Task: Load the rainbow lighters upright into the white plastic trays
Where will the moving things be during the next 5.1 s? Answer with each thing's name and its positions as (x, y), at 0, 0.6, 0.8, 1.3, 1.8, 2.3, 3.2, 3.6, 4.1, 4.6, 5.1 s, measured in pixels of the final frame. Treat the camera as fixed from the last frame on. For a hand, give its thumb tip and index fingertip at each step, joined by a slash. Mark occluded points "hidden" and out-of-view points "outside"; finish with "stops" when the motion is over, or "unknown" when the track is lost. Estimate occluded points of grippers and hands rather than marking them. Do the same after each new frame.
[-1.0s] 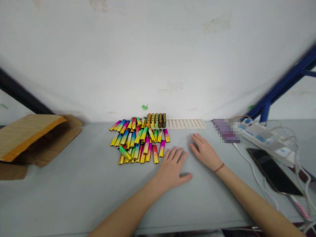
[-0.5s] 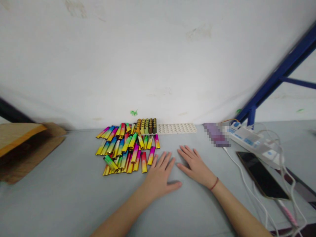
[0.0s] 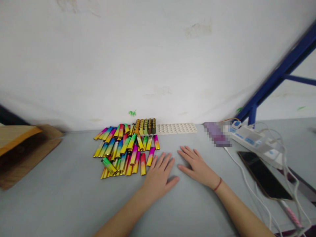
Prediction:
white plastic tray: (187, 128) (187, 128) (187, 128) (187, 129) (193, 155) (175, 162) (170, 163) stops
purple and gold lighter: (151, 157) (151, 157) (151, 157) (151, 157) (151, 157) (151, 157) (153, 150) (145, 153) (135, 157) (134, 156) (139, 154)
left hand: (178, 178)/(175, 160) (178, 178)/(175, 159) (178, 178)/(175, 160) (179, 177)/(176, 159) (174, 172)/(175, 157) (169, 169)/(168, 159) (153, 153)/(153, 149) (146, 143)/(149, 151) (137, 145)/(140, 157) (134, 144)/(139, 156) (138, 143)/(144, 150)
right hand: (179, 167)/(177, 152) (181, 162)/(178, 152) (182, 158)/(179, 152) (180, 139)/(181, 130) (195, 164)/(186, 158) (184, 171)/(179, 150) (186, 172)/(181, 151) (185, 170)/(181, 151) (185, 168)/(181, 151) unknown

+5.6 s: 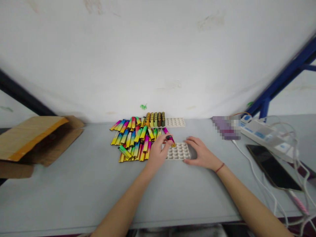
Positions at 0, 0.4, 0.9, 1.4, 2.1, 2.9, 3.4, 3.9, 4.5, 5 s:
purple and gold lighter: (168, 142) (186, 139) stops
red and gold lighter: (153, 153) (153, 153) (153, 153) (156, 150) (160, 146) (163, 139) (159, 141) (157, 141) (158, 142) (164, 139)
left hand: (170, 140)/(172, 137) (184, 140)/(186, 137) (184, 140)/(186, 136) (172, 140)/(171, 138) (158, 148)/(153, 145) (160, 129)/(165, 136) (157, 135)/(162, 142) (155, 135)/(160, 142) (156, 137)/(160, 143) (165, 136)/(167, 139)

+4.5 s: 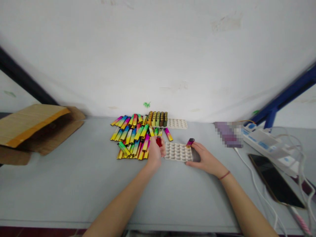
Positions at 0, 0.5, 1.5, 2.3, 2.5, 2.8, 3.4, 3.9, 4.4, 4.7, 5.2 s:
red and gold lighter: (159, 142) (165, 140) (187, 148) (190, 148) (191, 144) stops
magenta and gold lighter: (146, 142) (146, 142) (146, 142) (146, 142) (146, 142) (146, 141) (147, 138) (154, 129) (155, 137) stops
left hand: (157, 137)/(161, 143) (166, 136)/(168, 139) (187, 151)/(191, 146) (185, 150)/(192, 141) (179, 148)/(185, 139) (147, 133)/(147, 134) (148, 138)/(145, 139) (158, 129)/(155, 130) (153, 126)/(155, 141) (150, 131)/(153, 142) (152, 130)/(155, 143)

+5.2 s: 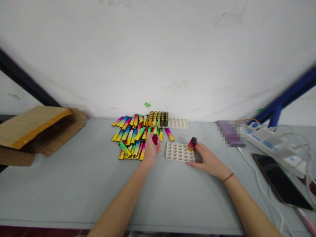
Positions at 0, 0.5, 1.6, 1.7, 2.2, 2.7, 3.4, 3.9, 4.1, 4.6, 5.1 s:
magenta and gold lighter: (155, 139) (158, 139) (189, 150) (189, 150) (190, 151) (191, 150) (192, 148) stops
magenta and gold lighter: (150, 150) (150, 150) (150, 150) (150, 150) (150, 150) (150, 150) (151, 149) (165, 142) (166, 142) (162, 141) (161, 142)
left hand: (153, 131)/(156, 143) (156, 130)/(161, 138) (190, 153)/(191, 147) (190, 152)/(191, 148) (191, 153)/(192, 149) (189, 154)/(195, 145) (153, 146)/(149, 150) (165, 134)/(163, 137) (170, 135)/(168, 139) (161, 130)/(166, 143) (159, 136)/(162, 145)

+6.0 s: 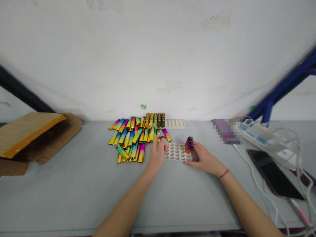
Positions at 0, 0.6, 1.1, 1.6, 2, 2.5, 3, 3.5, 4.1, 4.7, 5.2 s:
magenta and gold lighter: (161, 140) (184, 151) (189, 152) stops
magenta and gold lighter: (141, 153) (141, 153) (141, 153) (141, 153) (141, 153) (146, 149) (157, 143) (154, 142) (154, 143) (163, 140) (184, 153)
left hand: (164, 137)/(165, 142) (186, 153)/(188, 149) (190, 155)/(192, 150) (152, 139)/(152, 141) (143, 148)/(141, 149) (147, 150)/(143, 150) (161, 134)/(158, 137) (154, 133)/(156, 144) (152, 134)/(155, 142) (164, 136)/(165, 140) (186, 154)/(189, 151)

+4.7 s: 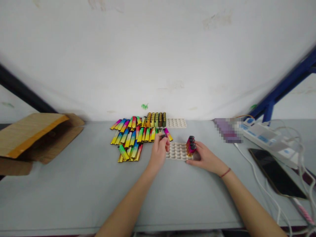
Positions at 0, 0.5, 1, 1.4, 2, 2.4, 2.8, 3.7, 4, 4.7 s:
magenta and gold lighter: (164, 139) (186, 152) (190, 153) stops
purple and gold lighter: (168, 134) (168, 134) (168, 134) (168, 134) (168, 134) (168, 134) (170, 133) (170, 131) (166, 135) (165, 145)
left hand: (165, 136)/(166, 139) (187, 153)/(190, 150) (190, 157)/(192, 149) (189, 156)/(193, 149) (173, 139)/(170, 135) (168, 138)/(167, 135) (171, 133)/(166, 131) (171, 133)/(168, 131) (168, 139)/(166, 137) (165, 137)/(166, 149)

